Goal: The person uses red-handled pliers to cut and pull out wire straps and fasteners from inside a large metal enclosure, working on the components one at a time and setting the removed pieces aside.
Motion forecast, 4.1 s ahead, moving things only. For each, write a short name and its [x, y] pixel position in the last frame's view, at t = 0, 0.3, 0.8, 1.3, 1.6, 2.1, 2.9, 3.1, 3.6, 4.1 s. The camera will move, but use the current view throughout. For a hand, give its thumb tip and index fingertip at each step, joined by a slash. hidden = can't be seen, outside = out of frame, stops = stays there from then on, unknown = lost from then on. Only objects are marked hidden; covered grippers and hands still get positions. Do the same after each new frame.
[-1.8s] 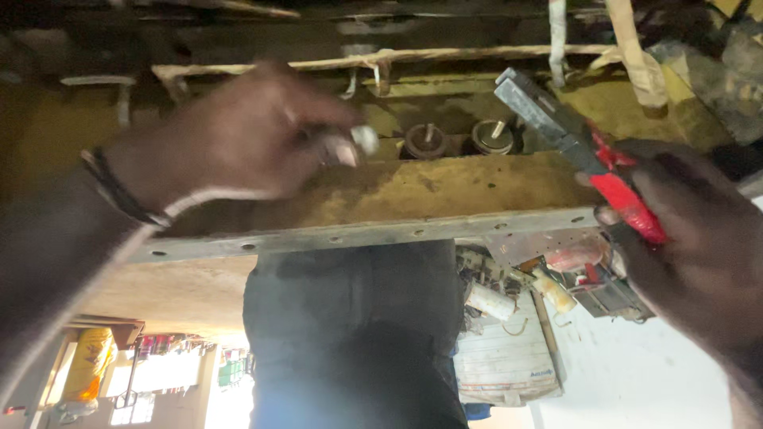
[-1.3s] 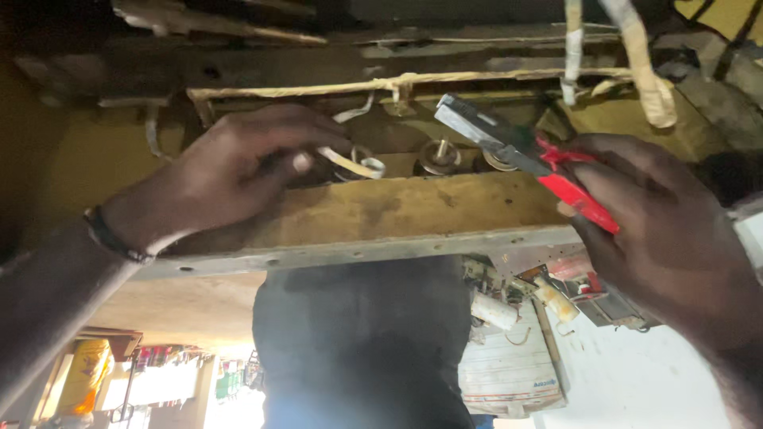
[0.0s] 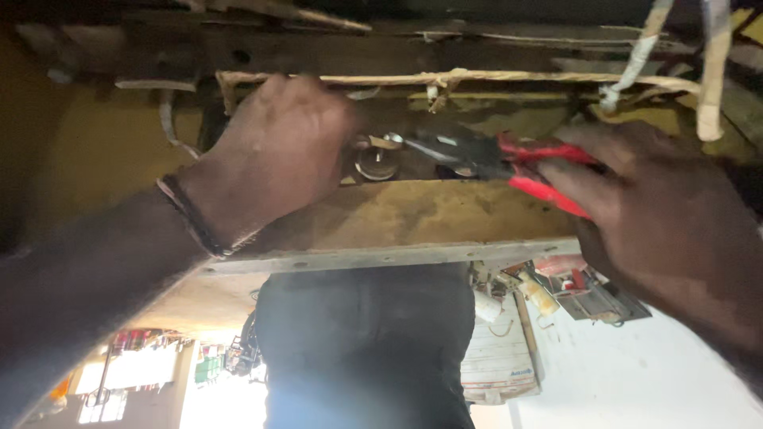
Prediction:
red-handled pliers: [491, 160] [479, 147] [448, 148] [440, 143] [457, 131] [432, 127] [417, 124] [415, 122] [512, 166] [544, 198]
curved wire lead with hooked end: [362, 143] [364, 140] [350, 145] [346, 150] [360, 151] [353, 151] [346, 149] [342, 150] [350, 150] [365, 158]
left hand: [333, 145]/[329, 143] [331, 138]/[333, 128] [344, 140]/[349, 100] [340, 150]/[348, 120] [340, 163]/[338, 154] [328, 161]/[339, 149] [361, 168]/[351, 144] [356, 168]/[349, 144] [364, 157]/[363, 133] [355, 161]/[391, 135]
right hand: [576, 206]/[550, 163] [557, 200]/[534, 162] [547, 177]/[502, 150] [524, 162]/[493, 137] [529, 163]/[512, 132] [568, 170]/[496, 109] [559, 164]/[509, 128] [562, 159]/[502, 130] [625, 216]/[581, 179] [617, 251]/[576, 197]

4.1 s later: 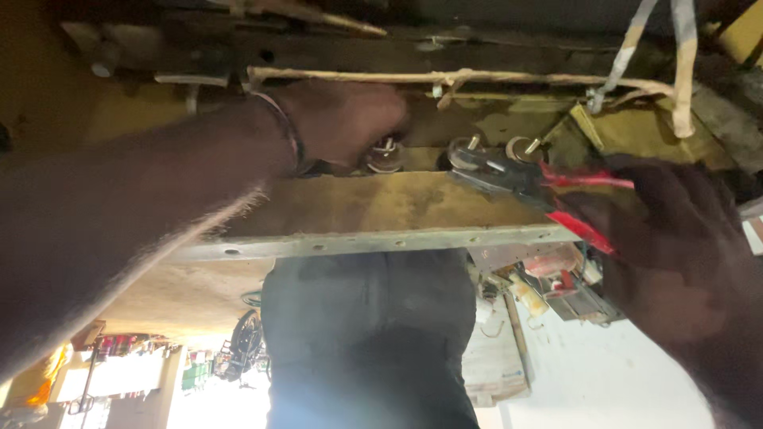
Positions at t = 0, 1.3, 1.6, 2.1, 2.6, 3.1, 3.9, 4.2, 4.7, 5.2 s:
red-handled pliers: [539, 188] [398, 139] [409, 116] [412, 120] [433, 124] [440, 125] [651, 290] [673, 311] [648, 281] [624, 271]
curved wire lead with hooked end: [377, 151] [360, 139] [333, 119] [323, 118] [329, 120] stops
flat silver wire lead with paper wrapping: [625, 54] [625, 54] [625, 54] [625, 54] [625, 54] [625, 54] [625, 54] [625, 54] [584, 142] [675, 166]
left hand: [363, 156]/[397, 132] [333, 141]/[345, 137] [87, 205]/[60, 142] [35, 143]/outside outside outside [104, 125]/outside [586, 47]/outside [529, 122]/[518, 115] [627, 137]/[653, 129]
right hand: [604, 235]/[567, 187] [506, 124]/[435, 82] [525, 77]/[431, 54] [469, 78]/[444, 59] [490, 97]/[482, 71] [516, 100]/[494, 62] [633, 328]/[615, 312] [627, 342]/[600, 353] [610, 317]/[599, 309] [592, 311]/[571, 298]

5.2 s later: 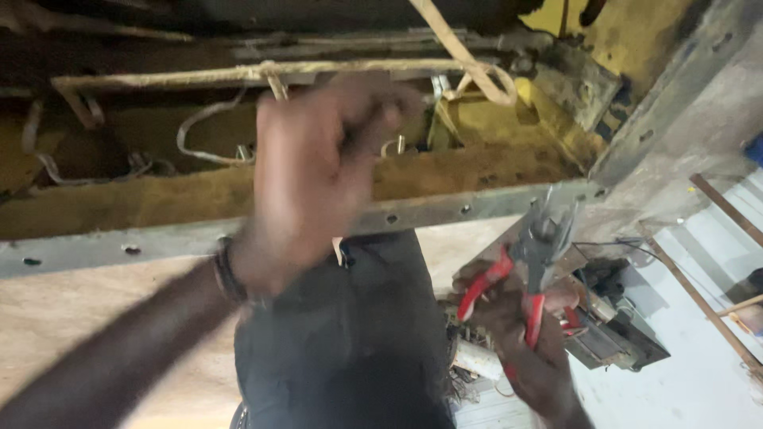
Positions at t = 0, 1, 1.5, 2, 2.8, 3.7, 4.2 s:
red-handled pliers: [525, 262] [510, 265] [405, 268] [338, 206] [390, 232] [613, 229] [683, 91]
flat silver wire lead with paper wrapping: [424, 99] [427, 96] [457, 85] [405, 79] [402, 86] [490, 67] [478, 84]
left hand: [396, 88]/[411, 74] [415, 93]/[387, 86] [420, 91]/[390, 85] [333, 75]/[321, 67] [353, 101]/[363, 82] [457, 82]/[460, 59] [449, 88]/[451, 76]
right hand: [503, 314]/[477, 300] [478, 328]/[457, 306] [387, 329]/[372, 282] [314, 285]/[285, 265] [360, 311]/[342, 260] [544, 259]/[545, 238] [659, 85]/[684, 73]

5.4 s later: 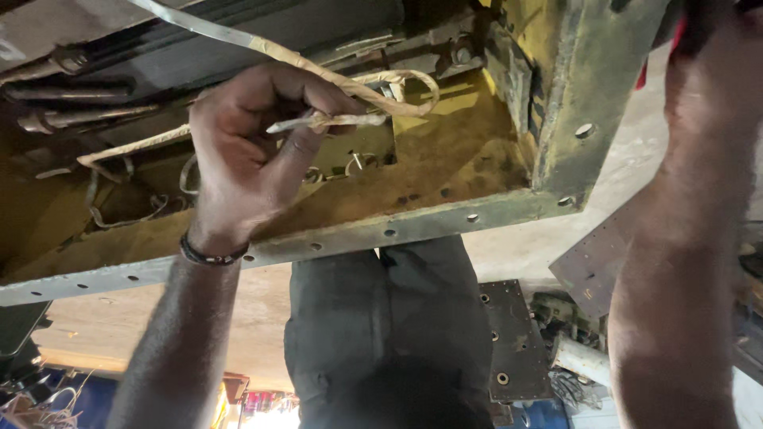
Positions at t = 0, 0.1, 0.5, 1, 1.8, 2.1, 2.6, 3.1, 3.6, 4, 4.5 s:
red-handled pliers: [668, 36] [690, 32] [674, 35] hidden hidden hidden hidden hidden hidden hidden hidden
flat silver wire lead with paper wrapping: [328, 120] [332, 124] [335, 123] [328, 110] [330, 75] [343, 97] [356, 103] [353, 104] [343, 108] stops
left hand: [313, 113]/[327, 104] [315, 110]/[335, 101] [330, 89]/[347, 90] [301, 117]/[286, 83] [306, 85]/[293, 84] [313, 117]/[313, 86] [335, 116]/[324, 98] [327, 105]/[325, 89] [315, 94]/[340, 90] [307, 70]/[298, 39] [314, 98]/[315, 87]
right hand: [710, 15]/[684, 13] [732, 33]/[698, 30] [525, 161]/[549, 131] [342, 114]/[334, 95] [340, 110]/[346, 108] [323, 132]/[322, 118] [583, 250]/[593, 241] [624, 229]/[656, 215] [357, 124]/[377, 76] [338, 119]/[361, 108] [344, 117]/[347, 121]

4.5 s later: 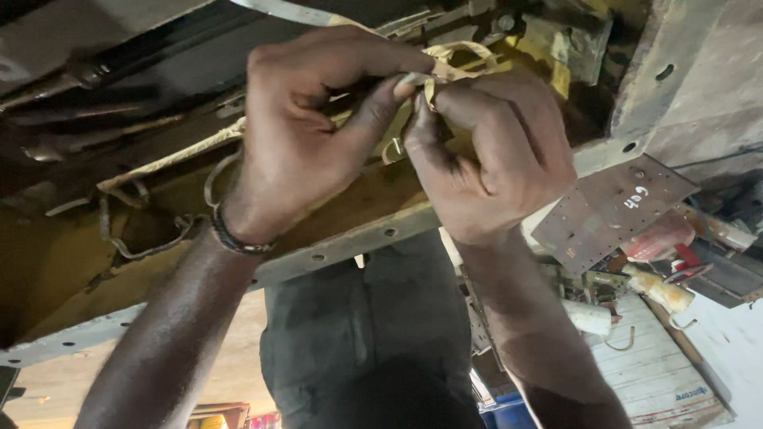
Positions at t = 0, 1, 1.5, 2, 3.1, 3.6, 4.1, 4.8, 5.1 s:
red-handled pliers: hidden hidden hidden outside [379, 303] [341, 276] [341, 255] [385, 261] [373, 261]
flat silver wire lead with paper wrapping: [417, 80] [419, 91] [407, 84] [431, 95] [391, 146] [391, 146] [391, 146] [417, 125] [411, 128]
left hand: [407, 72]/[411, 59] [433, 103]/[435, 79] [332, 63]/[336, 59] [368, 124]/[361, 86] [309, 152]/[290, 181] [296, 215]/[299, 187] [305, 235]/[304, 209] [397, 297]/[405, 302] [399, 302]/[375, 298]
right hand: [427, 91]/[444, 91] [708, 175]/[688, 192] [720, 45]/[710, 39] outside [386, 364]/[354, 307] [344, 344]/[316, 267] [348, 312]/[329, 316] [404, 350]/[378, 289] [390, 335]/[379, 287]

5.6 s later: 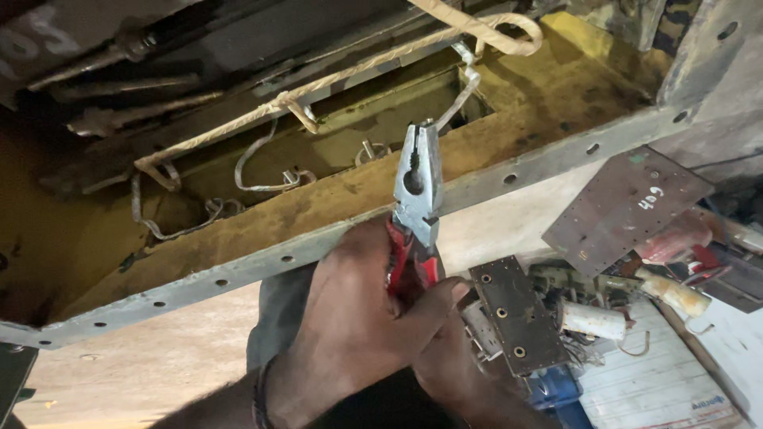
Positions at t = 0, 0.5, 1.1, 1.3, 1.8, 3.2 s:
red-handled pliers: [414, 226] [464, 231] [468, 229] [468, 224] [456, 216] [455, 230]
flat silver wire lead with paper wrapping: [460, 101] [506, 99] [499, 89] [499, 93] [490, 94] [483, 101]
left hand: [455, 292]/[413, 273] [477, 293]/[456, 264] [510, 290]/[462, 243] [510, 287]/[457, 235] [495, 268]/[461, 228] [406, 242]/[407, 203]
right hand: [389, 308]/[380, 276] [406, 295]/[417, 270] [443, 299]/[440, 261] [439, 310]/[437, 264] [431, 290]/[436, 248] [454, 315]/[452, 244]

